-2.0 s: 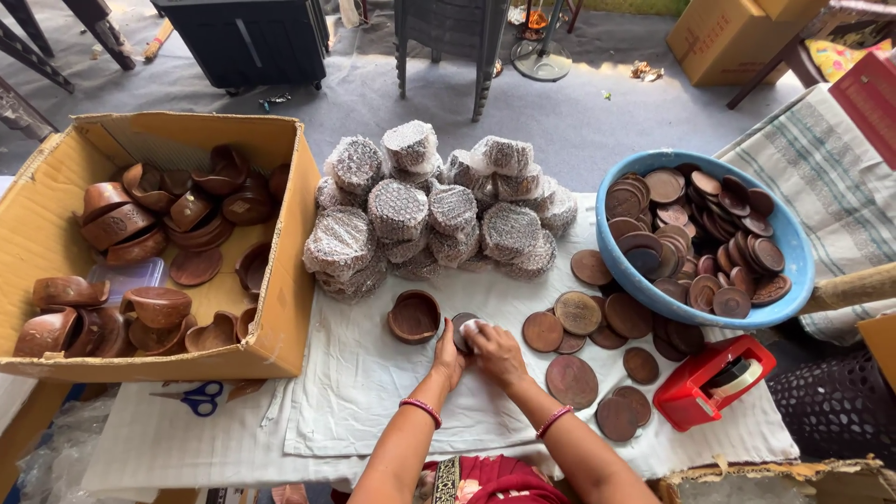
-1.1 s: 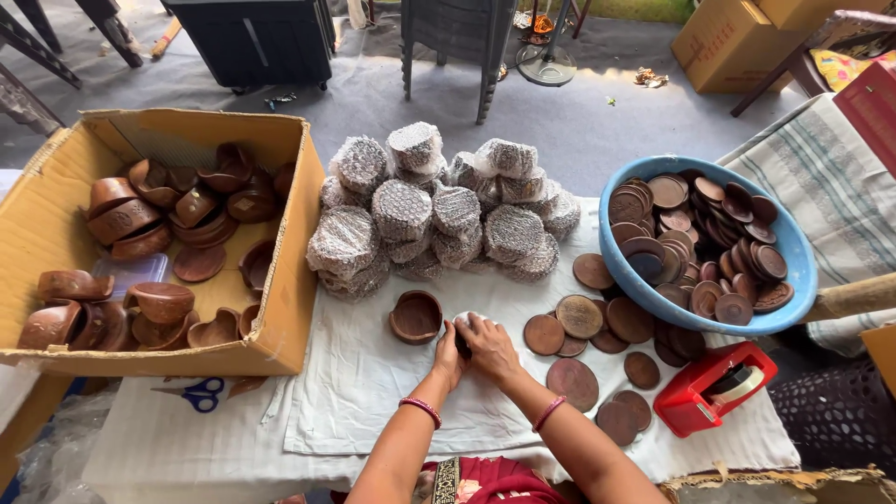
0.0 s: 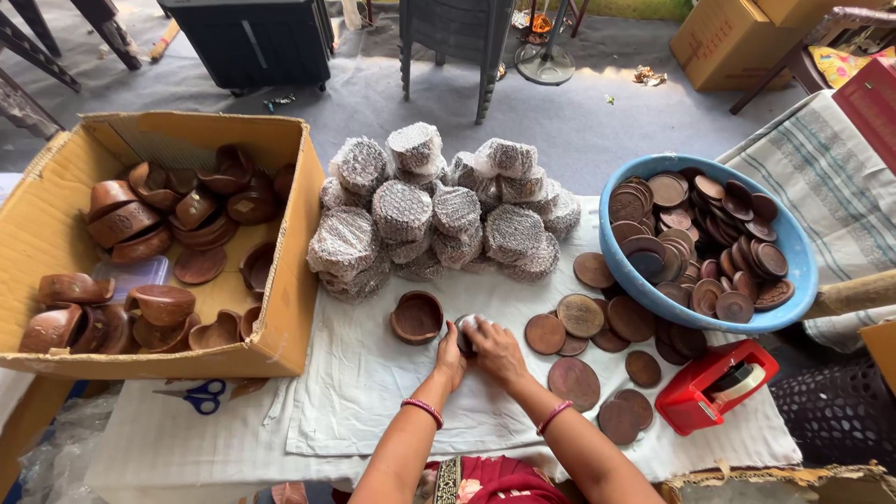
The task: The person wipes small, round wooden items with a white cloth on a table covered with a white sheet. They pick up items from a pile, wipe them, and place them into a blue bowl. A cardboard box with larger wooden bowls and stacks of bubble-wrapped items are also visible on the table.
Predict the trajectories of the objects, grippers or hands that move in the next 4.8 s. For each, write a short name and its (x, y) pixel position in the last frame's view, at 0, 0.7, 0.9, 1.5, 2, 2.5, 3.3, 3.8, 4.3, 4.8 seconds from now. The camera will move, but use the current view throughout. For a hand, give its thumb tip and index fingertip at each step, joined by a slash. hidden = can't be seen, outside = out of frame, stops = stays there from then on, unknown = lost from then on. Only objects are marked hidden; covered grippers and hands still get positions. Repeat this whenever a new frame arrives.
small white wiping cloth: (469, 323) (474, 339) (478, 328) (474, 329) (478, 320) (484, 339) (473, 317) (482, 337) stops
right hand: (474, 345)/(467, 320) (480, 362)/(469, 339) (476, 353)/(470, 333) (478, 346)/(469, 327) (477, 340)/(470, 319) (485, 356)/(477, 340) (471, 336)/(463, 316) (485, 356)/(479, 333) (483, 366)/(479, 343) (475, 359)/(474, 336)

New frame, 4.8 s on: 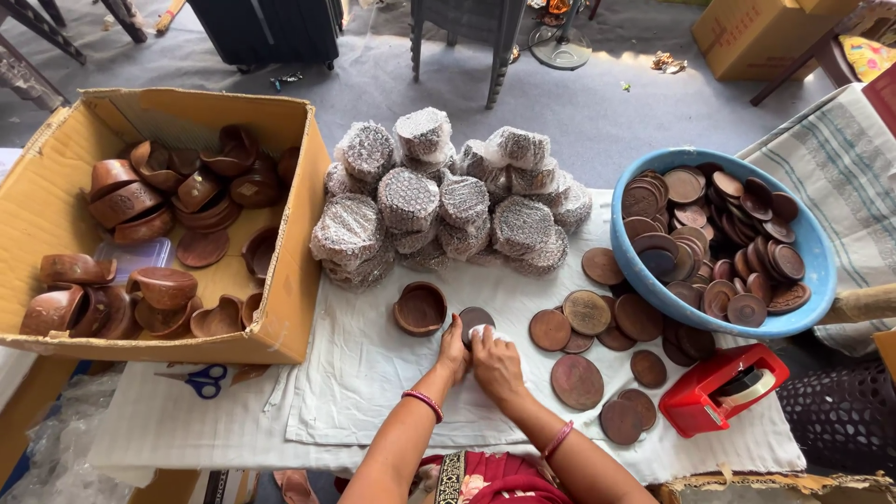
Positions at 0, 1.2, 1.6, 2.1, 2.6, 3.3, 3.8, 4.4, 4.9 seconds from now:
small white wiping cloth: (483, 333) (487, 329) (499, 354) (490, 330) (477, 320) (473, 313) (470, 316) (478, 341) (482, 337)
right hand: (480, 351)/(480, 329) (475, 351)/(471, 328) (484, 326)/(498, 311) (482, 340)/(475, 329) (471, 335)/(470, 317) (473, 342)/(463, 313) (475, 339)/(464, 318) (483, 359)/(475, 337) (479, 361)/(463, 340)

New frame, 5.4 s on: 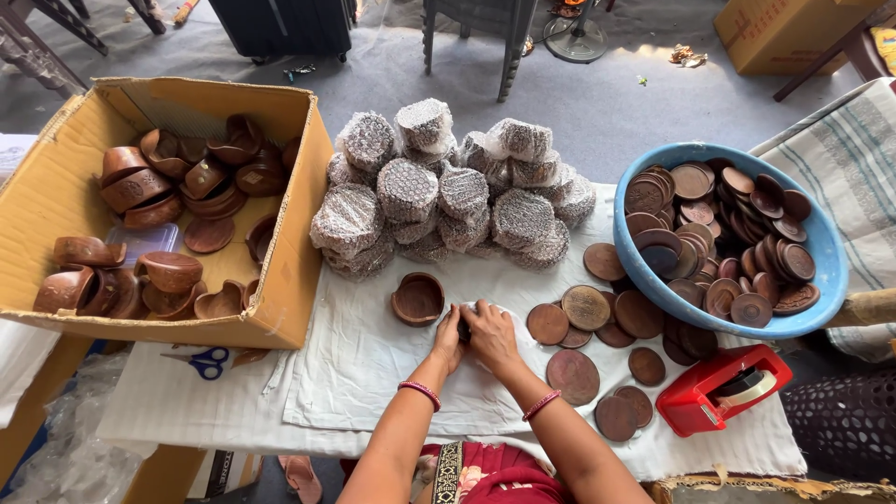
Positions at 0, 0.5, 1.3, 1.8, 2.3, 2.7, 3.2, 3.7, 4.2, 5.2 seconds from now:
small white wiping cloth: (510, 325) (521, 351) (489, 312) (498, 320) (492, 315) (483, 299) (481, 298) (491, 307) (492, 310) (484, 316)
right hand: (472, 326)/(462, 306) (491, 337)/(484, 312) (475, 329)/(474, 301) (464, 348)/(476, 318) (465, 355)/(464, 324) (455, 348)/(454, 313) (454, 334)/(456, 304) (460, 332)/(465, 303) (470, 340)/(475, 309) (468, 357)/(463, 332)

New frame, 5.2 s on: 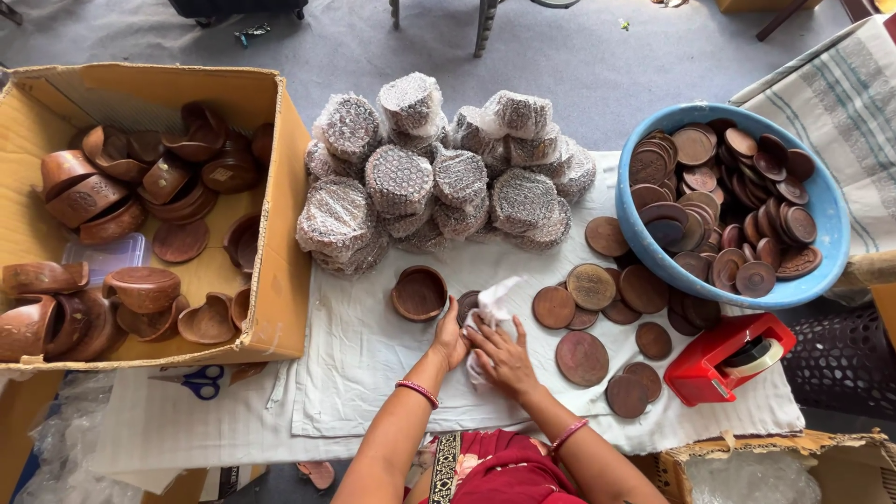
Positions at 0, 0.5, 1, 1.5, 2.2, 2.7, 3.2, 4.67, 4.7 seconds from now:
right hand: (478, 352)/(470, 326) (464, 339)/(458, 314) (466, 324)/(466, 296) (470, 320)/(470, 294) (467, 326)/(464, 303) (472, 319)/(472, 296) (487, 325)/(483, 303) (467, 325)/(463, 302) (465, 329)/(461, 306)

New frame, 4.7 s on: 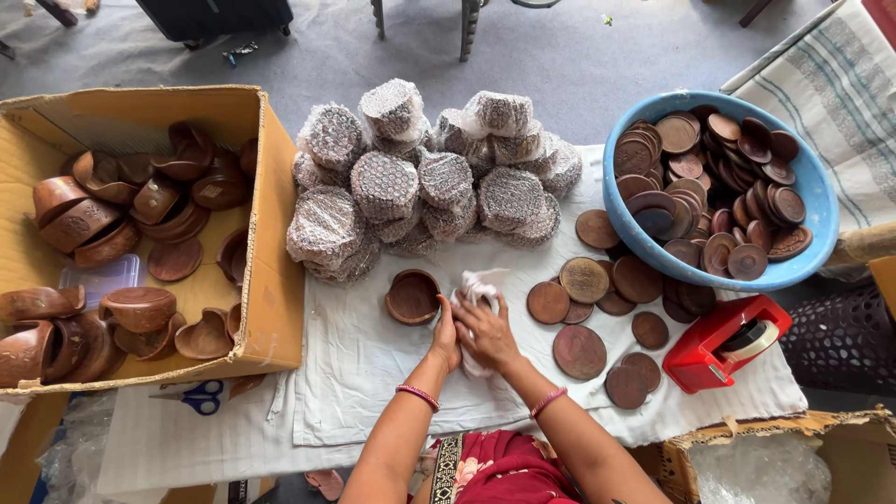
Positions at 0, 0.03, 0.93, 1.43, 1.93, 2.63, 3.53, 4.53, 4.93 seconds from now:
dark round wooden coaster: hidden hidden (461, 310) (464, 308) (476, 316) (413, 296) stops
reddish-brown round wooden coaster: (547, 302) (547, 302) (547, 302) (547, 302) (547, 302) (532, 308) (476, 313) stops
small white wiping cloth: (477, 293) (477, 292) (483, 289) (484, 294) (523, 301) (552, 317) (506, 307) (484, 292) (502, 286)
left hand: (439, 295)/(466, 295) (438, 296)/(466, 295) (439, 297)/(472, 298) (437, 297)/(471, 295) (466, 308)/(475, 304) (434, 306)/(425, 283) (465, 302)/(478, 298) (460, 294)/(477, 300) (465, 302)/(477, 298)
right hand: (461, 324)/(456, 302) (460, 329)/(454, 306) (467, 319)/(461, 296) (472, 313)/(468, 291) (510, 316)/(510, 297) (528, 314)/(532, 293) (497, 350)/(479, 325) (470, 341)/(463, 310) (490, 320)/(485, 299)

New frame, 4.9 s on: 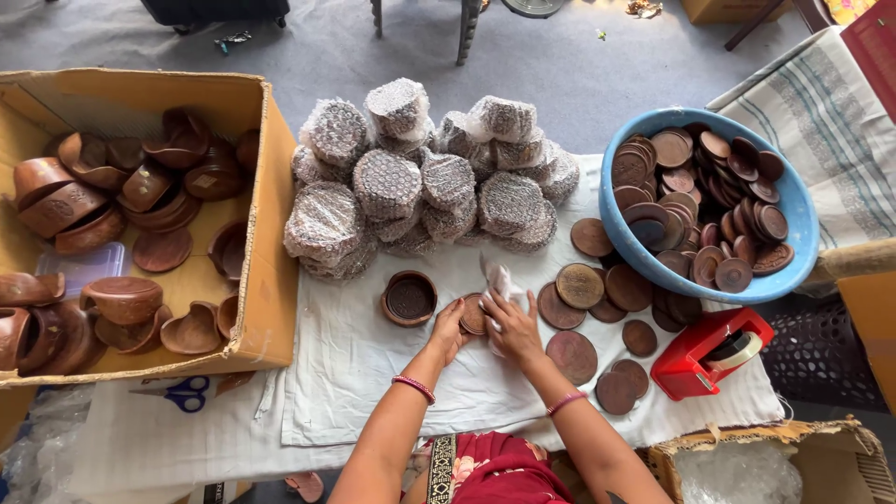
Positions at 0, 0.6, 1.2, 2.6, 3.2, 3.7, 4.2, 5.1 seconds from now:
small white wiping cloth: (500, 284) (500, 286) (503, 287) (482, 272) (487, 281) (498, 278) stops
left hand: (461, 299)/(473, 297) (460, 298)/(473, 296) (458, 298)/(471, 295) (453, 280)/(472, 284) (456, 285)/(469, 283) (482, 295)/(464, 279) (441, 253)/(419, 241) (457, 277)/(437, 278)
right hand: (486, 318)/(482, 297) (487, 317)/(484, 300) (487, 318)/(485, 296) (470, 311)/(467, 281) (476, 323)/(473, 297) (476, 325)/(485, 294) stops

